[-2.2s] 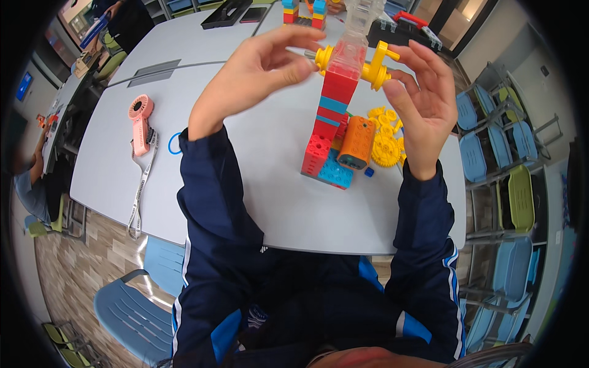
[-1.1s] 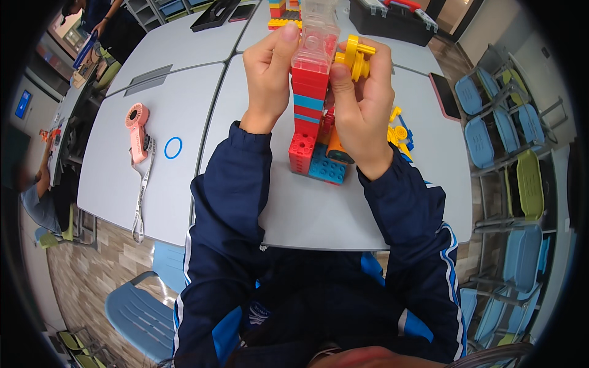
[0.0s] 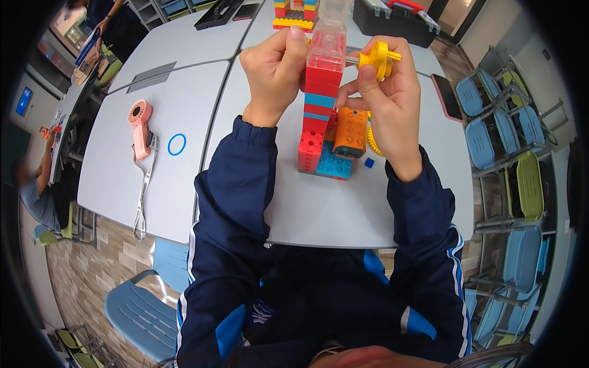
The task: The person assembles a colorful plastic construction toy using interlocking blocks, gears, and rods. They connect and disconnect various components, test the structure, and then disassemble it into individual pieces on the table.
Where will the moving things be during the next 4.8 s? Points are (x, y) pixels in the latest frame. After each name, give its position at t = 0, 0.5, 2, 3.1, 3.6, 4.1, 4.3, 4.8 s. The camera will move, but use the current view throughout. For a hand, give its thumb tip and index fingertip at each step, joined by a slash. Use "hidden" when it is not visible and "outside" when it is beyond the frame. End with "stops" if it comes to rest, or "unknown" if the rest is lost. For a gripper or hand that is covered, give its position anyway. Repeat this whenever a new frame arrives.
small yellow pulley wheel: (308, 44) (299, 40) hidden hidden hidden (361, 148) stops
small yellow pulley wheel: (386, 66) (378, 66) (458, 77) (421, 135) (427, 177) hidden hidden hidden
yellow crank handle: (377, 56) (369, 55) (452, 75) (414, 132) (419, 173) (370, 210) (368, 219) (383, 199)
long gray axle rod: (352, 60) (346, 57) (417, 71) (387, 125) hidden hidden hidden (355, 190)
left hand: (300, 28)/(307, 55) (288, 28)/(297, 51) (424, 168)/(429, 137) (356, 149)/(355, 141) (392, 198)/(377, 140) (335, 217)/(344, 212) (333, 225)/(342, 221) (334, 196)/(337, 189)
right hand: (360, 62)/(363, 47) (335, 74)/(348, 48) (432, 66)/(430, 63) (402, 125)/(408, 126) (395, 165)/(410, 164) (349, 215)/(361, 212) (349, 224)/(360, 220) (382, 192)/(383, 186)

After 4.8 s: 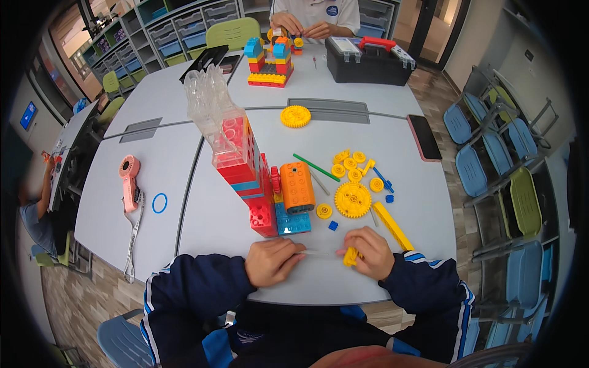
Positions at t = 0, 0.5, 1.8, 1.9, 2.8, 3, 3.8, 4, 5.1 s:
block base with orange motor: (283, 202) (283, 202) (285, 212) (285, 212) (244, 176) (239, 164) (215, 163) stops
yellow crank handle: (351, 257) (343, 227) hidden hidden hidden hidden hidden hidden hidden
long gray axle rod: (318, 252) hidden (312, 241) stops
clear plastic block piece: (216, 110) (216, 110) (240, 82) (251, 81) (337, 68) (325, 73) (325, 90) (322, 91) (324, 112)
short red brick: (237, 166) (237, 166) (250, 143) (255, 134) (316, 100) (305, 104) (290, 115) (290, 116) (319, 189)
short red brick: (243, 177) (243, 177) (243, 177) (243, 177) (201, 118) (201, 102) (198, 107) stops
short blue brick: (247, 186) (247, 186) (247, 186) (247, 186) (205, 138) (206, 117) stops
short red brick: (251, 192) (251, 192) hidden hidden (209, 146) (211, 124) stops
short blue brick: (254, 196) (254, 196) hidden hidden (212, 152) (213, 130) stops
long red beam brick: (261, 214) (261, 214) hidden hidden (222, 167) (222, 142) (211, 148) stops
long red beam brick: (263, 226) (263, 226) hidden hidden (225, 182) (225, 151) (213, 159) stops
left hand: (300, 256)/(303, 250) (307, 246)/(319, 234) (279, 181)/(252, 130) (278, 181)/(251, 130) (230, 148)/(218, 127) (223, 134)/(213, 120) (320, 137)/(273, 90) (320, 138)/(273, 90) (322, 207)/(312, 178)
right hand: (351, 249)/(349, 245) (340, 237)/(343, 221) (216, 126)/(243, 73) (225, 113)/(249, 69) (330, 70)/(323, 61) (313, 78)/(315, 62) (315, 72)/(302, 76) (313, 73)/(299, 75) (319, 126)/(324, 101)

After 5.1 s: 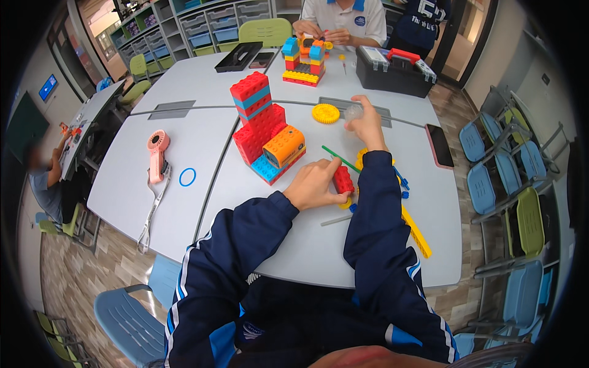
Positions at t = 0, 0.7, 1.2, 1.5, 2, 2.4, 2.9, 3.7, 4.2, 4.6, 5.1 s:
block base with orange motor: (271, 149) (271, 149) (274, 149) (273, 150) (264, 163) (263, 161) (275, 152) stops
clear plastic block piece: (353, 112) (361, 135) (346, 130) (352, 138) (323, 154) stops
short red brick: (249, 87) (249, 87) (255, 86) (253, 87) (249, 93) (247, 91) (287, 67) (270, 95) (333, 87) (355, 143) (355, 158)
short blue brick: (253, 98) (253, 98) (259, 98) (258, 99) (260, 99) (262, 99) (277, 86) (268, 105) (269, 119) (330, 176) (336, 189)
left hand: (345, 196)/(338, 169) (320, 119)/(319, 93) (270, 116)/(262, 95) (273, 112)/(267, 101) (269, 107)/(267, 93) (266, 108)/(266, 92) (271, 116)/(258, 87) (278, 103)/(272, 85) (252, 110)/(279, 91) (329, 198)/(337, 163) (328, 207)/(346, 177)
right hand: (346, 125)/(353, 103) (358, 146)/(359, 126) (350, 141)/(347, 123) (358, 152)/(355, 129) (232, 105)/(251, 77) (235, 98)/(252, 81) (271, 71)/(291, 53) (282, 80)/(274, 87) (351, 63)/(322, 67) (352, 147)/(344, 127) (347, 155)/(342, 135)

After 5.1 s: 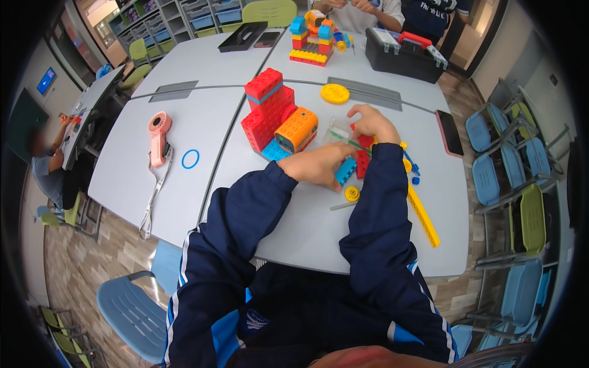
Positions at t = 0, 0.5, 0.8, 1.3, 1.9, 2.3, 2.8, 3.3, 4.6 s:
block base with orange motor: (283, 131) (283, 131) (272, 146) (284, 132) (293, 130) stops
short red brick: (269, 107) (280, 95) (287, 88) (301, 75) (286, 70) (289, 76) (293, 78) (305, 64) (333, 162)
short red brick: (267, 100) (281, 89) (290, 82) (306, 69) (303, 68) (303, 74) (305, 77) (318, 74) (297, 62)
short red brick: (264, 84) (264, 84) (260, 85) (325, 58) (328, 71) (330, 73) (330, 73) (345, 75) (324, 67)
short blue brick: (266, 95) (266, 95) (259, 99) (317, 63) (315, 68) (318, 70) (319, 68) hidden (310, 63)
long red beam brick: (267, 110) (270, 107) (272, 105) (275, 102) stops
left hand: (337, 190)/(356, 159) (263, 122)/(254, 99) (266, 134)/(261, 117) (260, 124)/(266, 105) (279, 65)/(296, 70) (278, 65)/(299, 77) (281, 66)/(307, 84) (302, 68)/(310, 74) (260, 55)/(288, 71)
right hand: (355, 137)/(350, 117) (258, 103)/(276, 61) (251, 110)/(259, 72) (291, 67)/(318, 48) (289, 62)/(316, 63) (294, 61)/(317, 65) (302, 59)/(318, 65) (321, 56)/(329, 62) (298, 79)/(315, 39)

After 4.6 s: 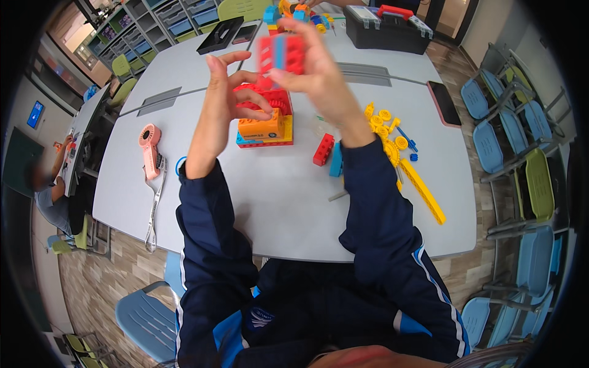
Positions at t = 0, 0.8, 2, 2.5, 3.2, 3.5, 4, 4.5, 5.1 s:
short red brick: (266, 54) (279, 86) (341, 203) (333, 205) (340, 207) stops
short red brick: (295, 54) (299, 65) (374, 176) (364, 195) (355, 237) (354, 233) (378, 206) (373, 207) (373, 207)
short blue brick: (280, 52) (287, 86) (362, 170) (351, 192) (342, 236) (340, 231) (315, 179) (320, 189) (321, 196)
large yellow crown gear: (318, 79) (318, 79) (318, 79) (318, 79) (318, 79) (318, 79) (318, 79) (318, 79) (326, 88)
left hand: (225, 55)/(260, 64) (264, 63)/(279, 88) (332, 214)/(342, 189) (318, 213)/(334, 191) (339, 256)/(346, 217) (342, 252)/(343, 217) (313, 173)/(323, 168) (320, 177)/(327, 174) (308, 165)/(309, 159)
right hand: (269, 71)/(282, 27) (278, 47)/(284, 66) (364, 178)/(378, 149) (356, 209)/(359, 185) (346, 245)/(353, 230) (349, 246)/(357, 230) (378, 215)/(369, 199) (347, 135)/(341, 114) (308, 94)/(325, 96)

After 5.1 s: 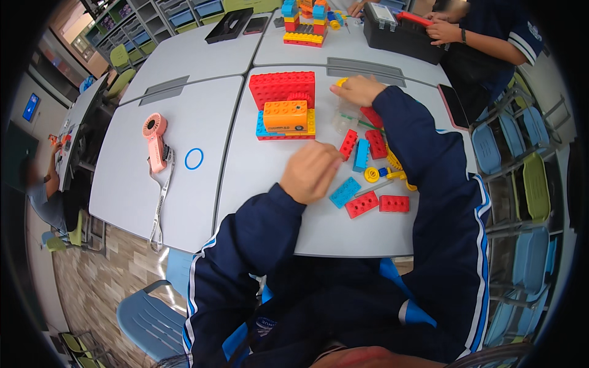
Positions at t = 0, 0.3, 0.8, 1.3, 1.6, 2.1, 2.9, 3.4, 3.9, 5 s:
block base with orange motor: (284, 110) (284, 110) (288, 121) (290, 122) (290, 126) stops
large yellow crown gear: (344, 84) (357, 106) stops
long red beam brick: (283, 79) (283, 79) (302, 96) (305, 103) (317, 73) (369, 95) (358, 254) (295, 204) (310, 194) (349, 200)
long red beam brick: (283, 88) (283, 88) (302, 110) (307, 115) (315, 82) (363, 105) (380, 237) (427, 229) (414, 221) (414, 222)
left hand: (334, 160)/(336, 154) (309, 122)/(264, 100) (287, 137)/(268, 91) (297, 143)/(274, 94) (296, 145)/(278, 94) (306, 150)/(263, 89) (354, 286)/(356, 254) (258, 203)/(265, 192) (320, 222)/(309, 203) (273, 148)/(269, 145)
right hand: (328, 89)/(340, 92) (319, 87)/(324, 74) (301, 128)/(322, 103) (309, 141)/(290, 100) (309, 106)/(296, 80) (371, 128)/(351, 80) (403, 243)/(363, 219) (394, 254)/(423, 219) (384, 244)/(409, 209) (390, 216)/(400, 161)

